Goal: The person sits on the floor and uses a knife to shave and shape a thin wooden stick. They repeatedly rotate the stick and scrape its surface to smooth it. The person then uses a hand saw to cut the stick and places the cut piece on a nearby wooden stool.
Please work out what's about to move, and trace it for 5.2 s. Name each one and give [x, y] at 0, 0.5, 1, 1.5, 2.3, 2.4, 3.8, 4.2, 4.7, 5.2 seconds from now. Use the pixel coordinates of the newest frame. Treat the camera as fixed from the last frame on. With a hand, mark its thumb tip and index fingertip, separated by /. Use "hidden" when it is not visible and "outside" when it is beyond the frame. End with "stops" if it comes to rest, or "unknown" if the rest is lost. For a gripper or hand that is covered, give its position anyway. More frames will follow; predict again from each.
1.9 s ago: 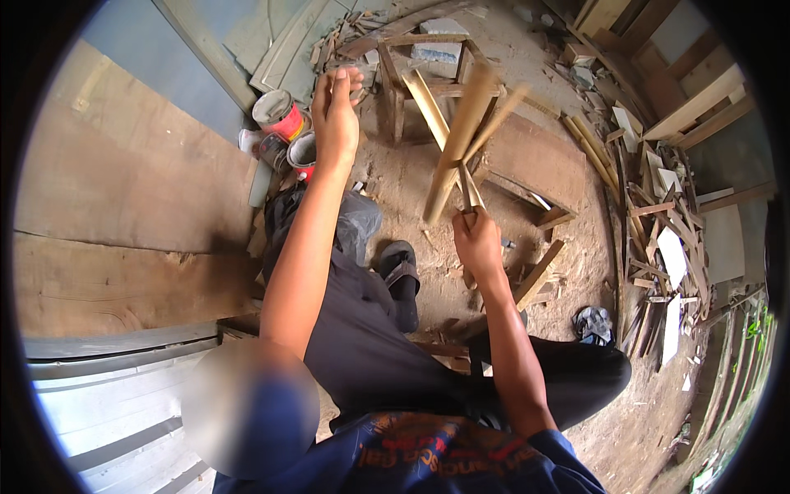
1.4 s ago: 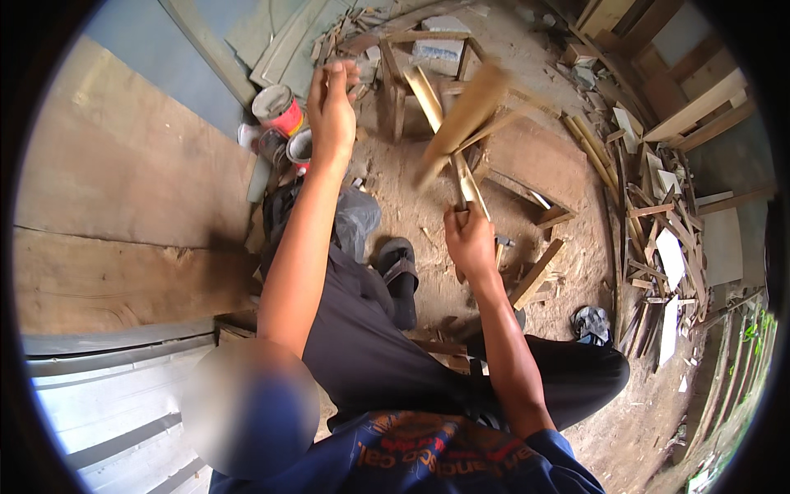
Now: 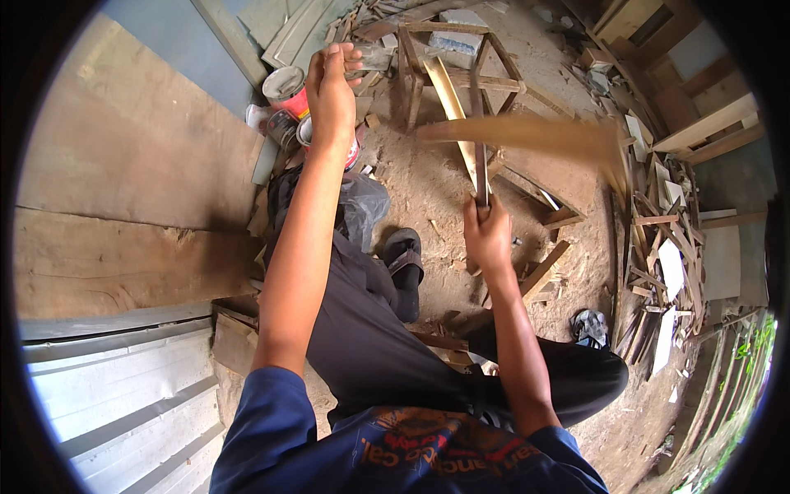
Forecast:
long knife with wooden handle: [479, 146] [456, 196] [454, 201] [470, 178] [455, 198] [453, 204] [456, 207] [460, 161] [465, 159] [431, 219]
wide bamboo slat: [525, 136] [435, 142] [442, 141] [466, 120] [457, 155] [454, 152] [459, 154] [538, 179] [523, 101] [414, 144]
left hand: [335, 49]/[349, 46] [444, 82]/[395, 52] [450, 83]/[431, 65] [358, 46]/[350, 45] [358, 53]/[360, 53] [360, 54]/[363, 52] [347, 47]/[353, 44] [335, 50]/[343, 48] [334, 52]/[342, 49] [375, 66]/[424, 78]
right hand: [463, 206]/[470, 215] [451, 207]/[459, 222] [452, 220]/[462, 226] [463, 199]/[472, 204] [449, 231]/[456, 230] [448, 230]/[456, 229] [448, 230]/[453, 234] [447, 216]/[453, 221] [451, 213]/[456, 226] [431, 247]/[440, 255]

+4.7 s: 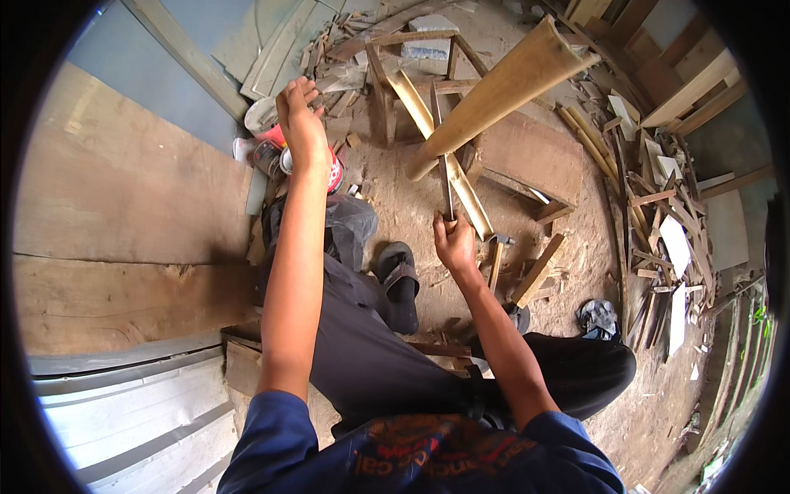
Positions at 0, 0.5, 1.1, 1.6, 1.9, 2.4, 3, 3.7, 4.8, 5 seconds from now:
long knife with wooden handle: [443, 167] [420, 230] [413, 232] [431, 240] [423, 245] [446, 247] [449, 243] [471, 261] [461, 236] [474, 232]
wide bamboo slat: [494, 99] [391, 160] [386, 164] [393, 170] [370, 179] [259, 162] [314, 175] [383, 201] stops
thin bamboo strip: hidden [405, 148] [395, 150] [485, 250] stops
hollow half-round bamboo length: [444, 153] [444, 153] [444, 153] [444, 153] [444, 153] [444, 153] [444, 153] [444, 153] [370, 141] [356, 178]
left hand: [291, 86]/[302, 79] [329, 93]/[381, 96] [313, 111]/[357, 122] [320, 108]/[348, 123] [254, 111]/[293, 127] [106, 176]/[148, 166] [219, 188]/[226, 191] [427, 179]/[408, 171] [313, 175]/[313, 166] [303, 200]/[303, 187]
right hand: [435, 222]/[442, 235] [423, 258]/[433, 264] [421, 255]/[427, 269] [434, 269]/[445, 279] [433, 278]/[444, 283] [448, 272]/[452, 277] [454, 270]/[462, 277] [469, 289]/[472, 296] [463, 275]/[473, 283] [472, 271]/[481, 278]

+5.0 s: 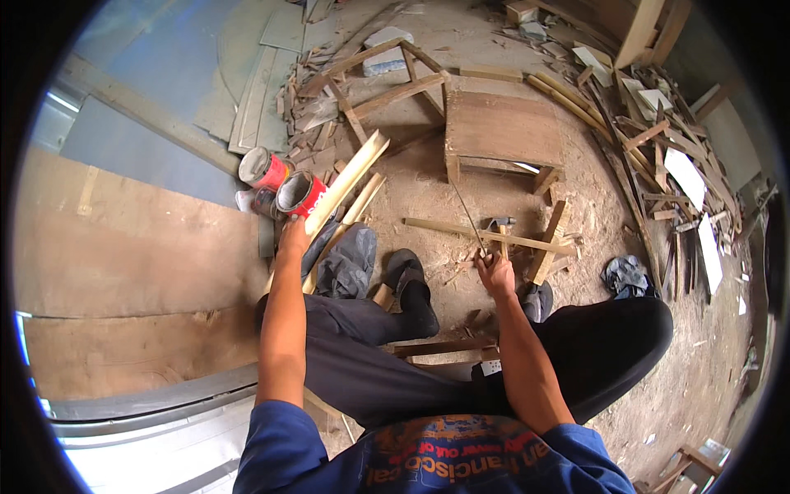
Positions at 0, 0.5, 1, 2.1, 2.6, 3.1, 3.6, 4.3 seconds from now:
long knife with wooden handle: [470, 220] [511, 240] [547, 241] [481, 152] [476, 165] [458, 180] [454, 181] [430, 145]
thin bamboo strip: [490, 236] [490, 236] [485, 244] [398, 90] [376, 128] [371, 157] [370, 182] [398, 181]
hollow half-round bamboo length: [333, 198] [371, 200] stops
left hand: [304, 231]/[301, 220] [427, 231]/[420, 214] [469, 244]/[471, 235] [428, 140]/[442, 128] [291, 111]/[337, 89] [323, 138]/[351, 128] [305, 168]/[346, 171] [370, 148]/[361, 137]
right hand: [478, 258]/[489, 263] [508, 271]/[517, 281] [532, 279]/[535, 274] [471, 223]/[484, 214] [470, 229]/[483, 217] [463, 240]/[474, 228] [459, 240]/[473, 224] [444, 226]/[453, 207]

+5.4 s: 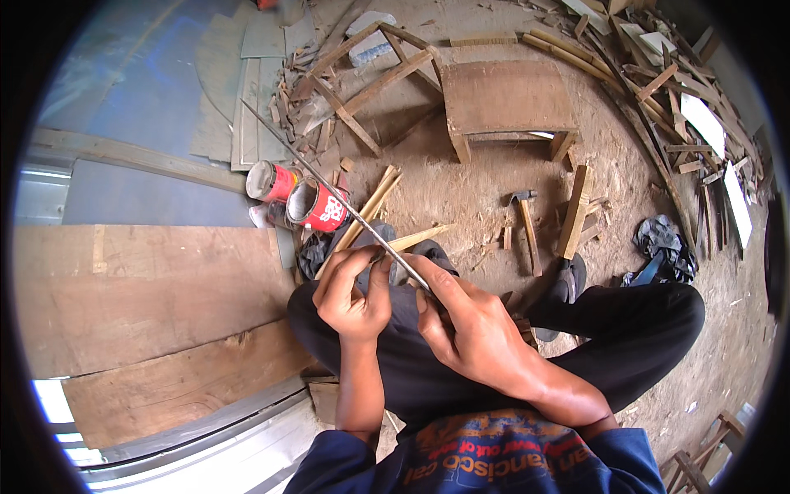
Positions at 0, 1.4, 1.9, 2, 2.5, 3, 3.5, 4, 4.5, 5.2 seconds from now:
long knife with wooden handle: [346, 205] [361, 231] [374, 229] [367, 236] [406, 239] [421, 240] [424, 228] [441, 233] [460, 238] [459, 210]
thin bamboo strip: [413, 240] [387, 250] [389, 246] [391, 244] [389, 242] [387, 239] [383, 239] [382, 238] [377, 238] [363, 235]
left hand: [383, 256]/[372, 249] [345, 278]/[330, 273] [337, 272]/[324, 271] [336, 272]/[324, 269] [327, 269]/[317, 267] [317, 268]/[308, 268] [311, 264]/[306, 266] [307, 259]/[302, 262] [301, 253]/[298, 258] [288, 249]/[285, 243]
right hand: [428, 311]/[420, 257] [422, 300]/[419, 262] [430, 297]/[425, 260] [429, 297]/[425, 261] [437, 282]/[437, 255] [445, 280]/[444, 255] [454, 274]/[454, 254] [461, 274]/[462, 259] [475, 271]/[478, 261] [474, 253]/[477, 245]

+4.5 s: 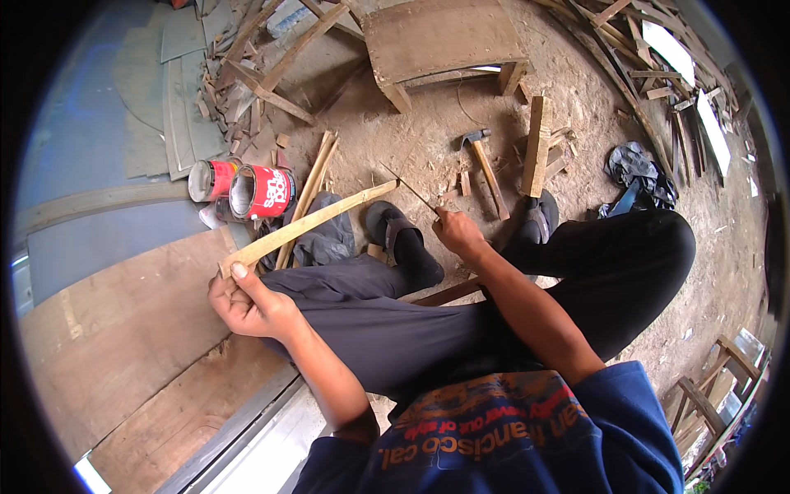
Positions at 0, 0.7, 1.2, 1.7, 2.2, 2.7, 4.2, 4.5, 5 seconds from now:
long knife with wooden handle: [413, 191] [405, 164] [327, 196] [343, 209] [326, 244] [305, 250] [402, 151] [389, 108] [366, 133]
thin bamboo strip: [309, 224] [294, 224] [303, 230] [307, 238] [316, 239] [321, 239] [334, 215] [350, 181] [336, 202]
left hand: [232, 265]/[232, 270] [221, 262]/[218, 255] [242, 268]/[233, 255] [257, 273]/[245, 261] [269, 274]/[260, 268] [285, 277]/[276, 276] [289, 225]/[282, 233] [291, 168]/[270, 168] [281, 192]/[288, 174]
right hand: [436, 224]/[438, 213] [428, 208]/[431, 197] [385, 257]/[375, 225] [372, 240]/[368, 269] [348, 257]/[346, 301] [343, 265]/[336, 311] [409, 209]/[404, 247] [403, 186]/[412, 208] [388, 206]/[405, 218]

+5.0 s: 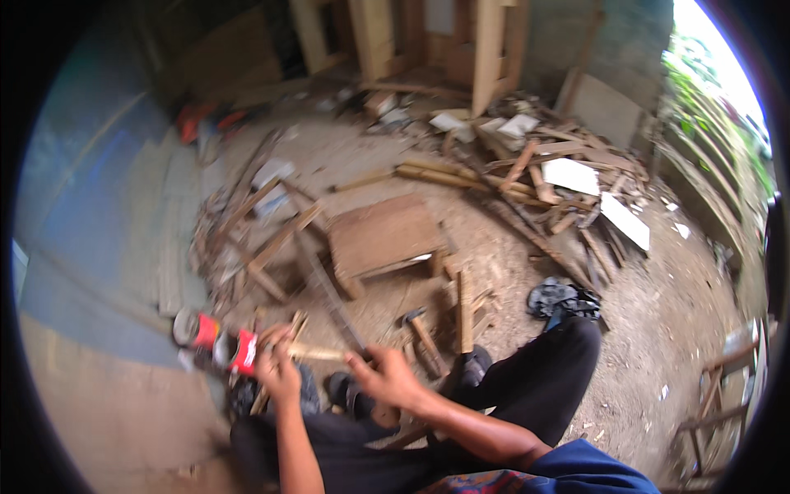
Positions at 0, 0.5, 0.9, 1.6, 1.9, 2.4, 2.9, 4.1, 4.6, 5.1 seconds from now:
long knife with wooden handle: [336, 311] [305, 300] [279, 311] [291, 325] [278, 324] [267, 343] [280, 358] [288, 366] [317, 369] [330, 363]
thin bamboo strip: [316, 353] [313, 348] [319, 351] [313, 352] [322, 355] [320, 360] [316, 365] [305, 367] stops
left hand: [282, 341]/[286, 331] [301, 343]/[291, 335] [311, 345]/[302, 344] [301, 351]/[290, 352] [298, 359]/[288, 355] [289, 369]/[277, 363] [283, 379]/[271, 370] [257, 382]/[252, 375] [254, 381]/[251, 376] [251, 380]/[247, 373]
right hand: [349, 357]/[361, 368] [350, 369]/[347, 356] [341, 370]/[334, 352] [341, 379]/[343, 371] [336, 387]/[340, 376] [336, 395]/[332, 376] [340, 400]/[336, 384] [346, 398]/[343, 386] [356, 392]/[357, 386] [367, 388]/[369, 382]

